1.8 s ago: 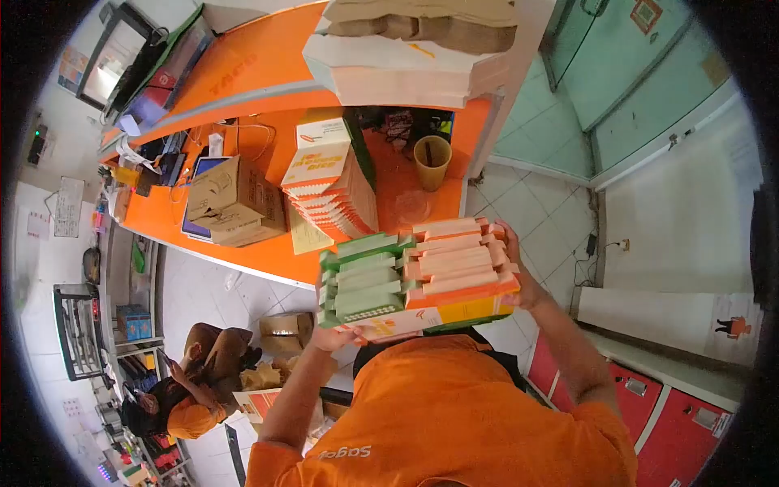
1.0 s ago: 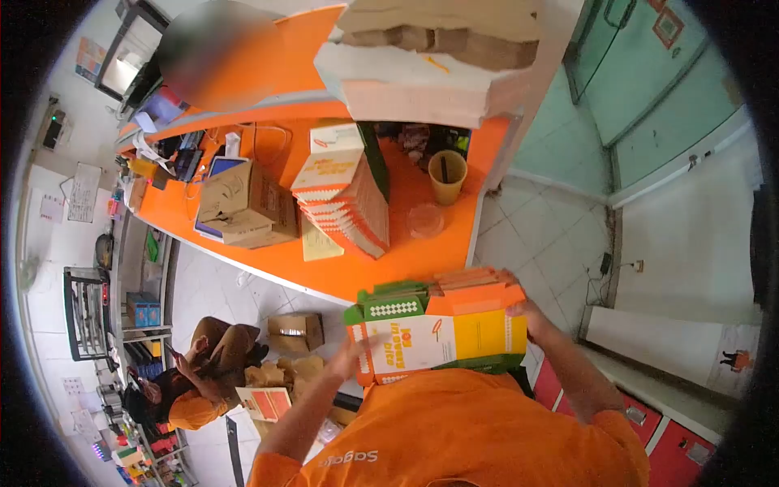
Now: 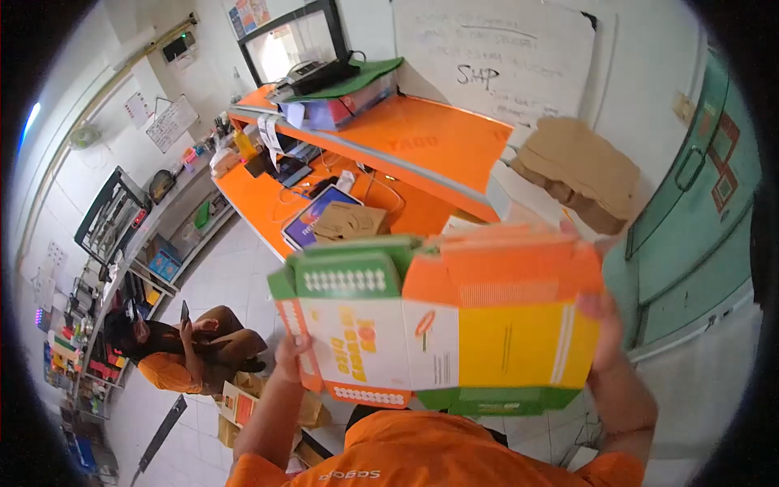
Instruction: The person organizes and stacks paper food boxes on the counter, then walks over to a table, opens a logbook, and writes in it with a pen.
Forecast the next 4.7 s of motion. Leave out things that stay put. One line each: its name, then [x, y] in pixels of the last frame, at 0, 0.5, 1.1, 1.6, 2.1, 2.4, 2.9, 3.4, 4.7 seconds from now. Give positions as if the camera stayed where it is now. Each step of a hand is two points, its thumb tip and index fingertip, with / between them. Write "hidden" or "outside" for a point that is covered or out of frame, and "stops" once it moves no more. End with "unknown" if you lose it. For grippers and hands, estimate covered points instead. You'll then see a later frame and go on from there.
stack of flat orange, yellow and green food boxes: [438, 329] [370, 141] [338, 118] [375, 114] [385, 108] [386, 103] stops
left hand: [301, 337]/[320, 313] [293, 143]/[322, 154] [309, 136]/[325, 143] [342, 108]/[356, 121] [357, 100]/[371, 119] [365, 94]/[374, 107] [361, 144]/[338, 126] [372, 141]/[339, 119] [377, 147]/[364, 130]
right hand: [585, 296]/[567, 229] [411, 76]/[403, 88] [414, 71]/[447, 81] [411, 81]/[424, 87] [420, 76]/[438, 86] [428, 80]/[426, 85] [421, 99]/[419, 103] [416, 93]/[416, 99] [508, 88]/[512, 64]

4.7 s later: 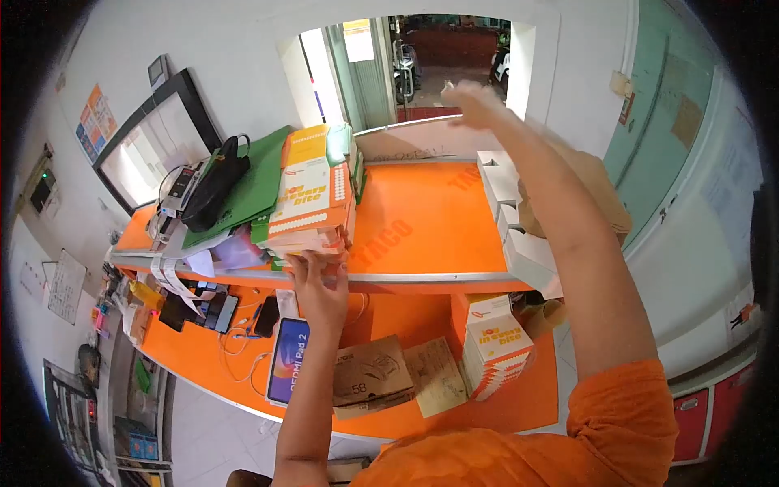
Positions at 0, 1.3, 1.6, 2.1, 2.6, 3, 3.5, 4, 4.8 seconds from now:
whiteboard with handwriting: [426, 139] [410, 105] [418, 100] [424, 100] [426, 100] [432, 98] [422, 60] [417, 66] [406, 80]
left hand: [341, 267]/[311, 251] [377, 286]/[362, 267] [414, 158]/[407, 149] [396, 146]/[385, 135] [398, 164]/[387, 150] [384, 173]/[375, 160] [411, 172]/[397, 156] [410, 130]/[416, 136] [419, 147]/[417, 155]
right hand: [453, 123]/[449, 92] [430, 51]/[431, 36] [433, 52]/[434, 37] [441, 53]/[444, 42] [451, 51]/[452, 36] [452, 51]/[453, 34] outside [447, 5]/outside [430, 19]/[426, 1]

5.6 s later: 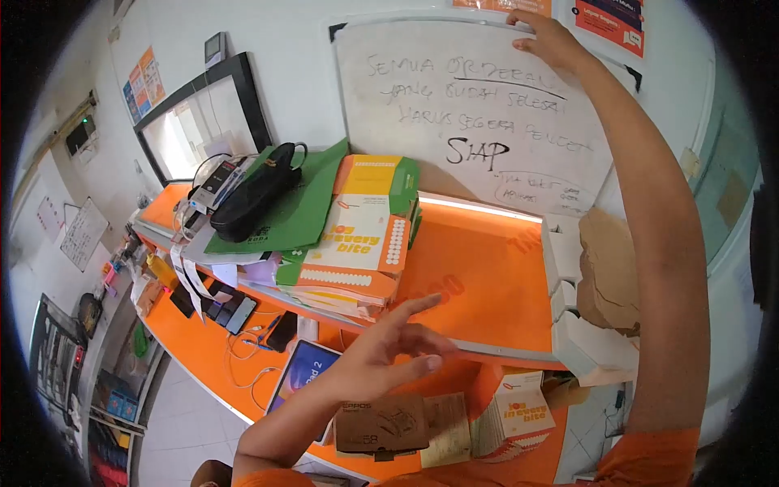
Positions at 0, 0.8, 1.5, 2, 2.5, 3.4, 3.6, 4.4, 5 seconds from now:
whiteboard with handwriting: [480, 114] [477, 119] hidden hidden [469, 126] [469, 126] [469, 127] [475, 123] [472, 119]
left hand: [436, 363]/[436, 299] [336, 144]/[329, 134] unknown

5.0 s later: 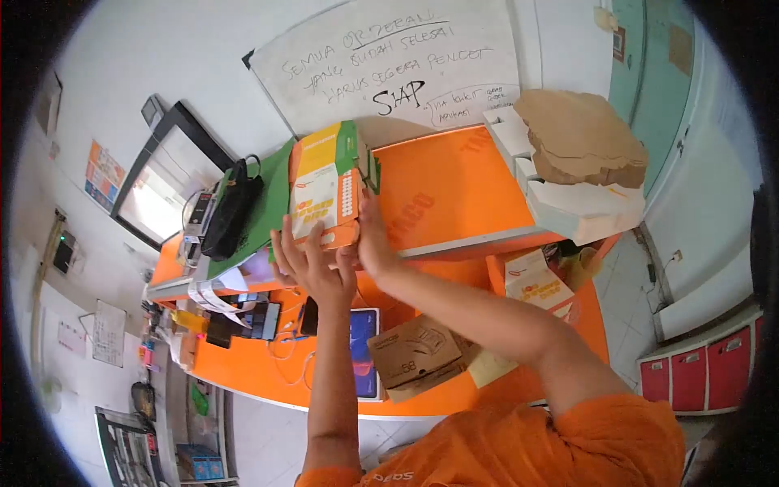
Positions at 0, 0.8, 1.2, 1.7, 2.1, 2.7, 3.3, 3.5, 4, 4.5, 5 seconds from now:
stack of flat orange, yellow and green food boxes: [326, 189] [325, 191] [326, 191] [327, 205] [327, 205] [316, 227] [315, 238] [316, 234] [319, 224] [331, 194] [328, 189]
left hand: [346, 241]/[313, 227] [351, 243]/[300, 237] [360, 238]/[303, 231] [307, 298]/[272, 292] [341, 392]/[318, 388] [362, 408]/[357, 407] [351, 424]/[348, 422] [348, 423]/[345, 422] [284, 240]/[223, 221] [291, 217]/[289, 195] [285, 199]/[265, 184]
right hand: [363, 201]/[359, 184] [357, 187]/[353, 181] [358, 185]/[337, 192] [369, 199]/[351, 202] [358, 216]/[360, 194] [312, 261]/[302, 232] [292, 246]/[297, 224] [291, 238]/[298, 214] [289, 231]/[290, 204] [354, 255]/[362, 238] [334, 240]/[347, 225]

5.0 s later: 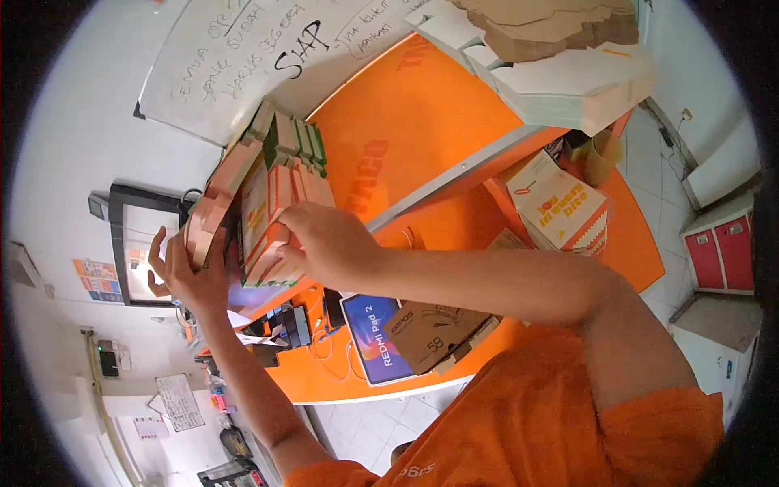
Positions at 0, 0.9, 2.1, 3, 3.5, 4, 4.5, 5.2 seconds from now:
stack of flat orange, yellow and green food boxes: [265, 189] [268, 188] [291, 195] [259, 225] [254, 253] [262, 233] [263, 249] [265, 242]
left hand: [217, 231]/[191, 228] [220, 228]/[192, 230] [277, 266]/[251, 237] [327, 350]/[306, 352] [346, 338]/[335, 335] [284, 289]/[256, 285] [276, 299]/[244, 284] [292, 306]/[266, 294]
right hand: [282, 250]/[288, 227] [314, 263]/[309, 227] [362, 212]/[362, 197] [337, 231]/[330, 192] [255, 236]/[226, 236] [248, 215]/[219, 208] [267, 244]/[253, 276] [284, 222]/[269, 239]

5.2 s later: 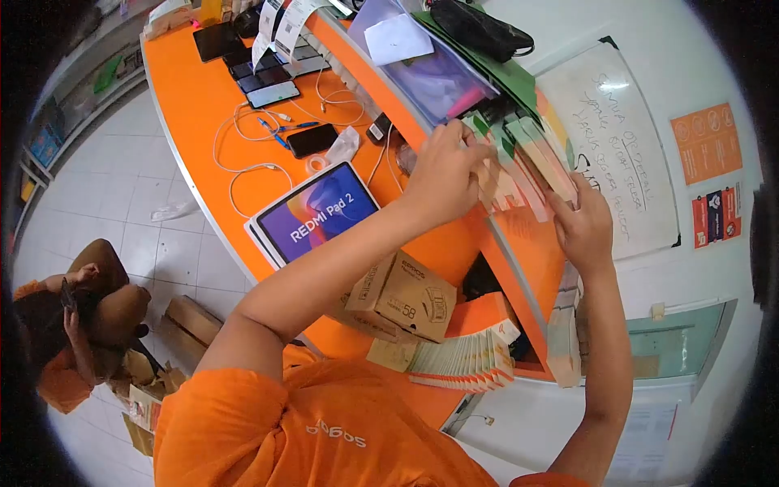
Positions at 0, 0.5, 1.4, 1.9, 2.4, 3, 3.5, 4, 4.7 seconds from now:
stack of flat orange, yellow and green food boxes: [523, 158] [522, 155] [515, 153] [512, 155] [516, 151] [531, 165] [545, 184] [531, 174] [535, 174]
left hand: [465, 172]/[489, 150] [467, 147]/[465, 113] [484, 134]/[472, 115] [486, 136]/[468, 110] [468, 137]/[468, 111] [554, 165]/[595, 154] [545, 160]/[554, 177] [513, 193]/[547, 188] [506, 195]/[531, 196]
right hand: [559, 209]/[553, 192] [562, 206]/[563, 184] [546, 199]/[555, 172] [543, 198]/[547, 178] [554, 194]/[557, 172] [568, 197]/[568, 183] [543, 267]/[547, 264] [434, 373]/[439, 368] [409, 403]/[415, 400]

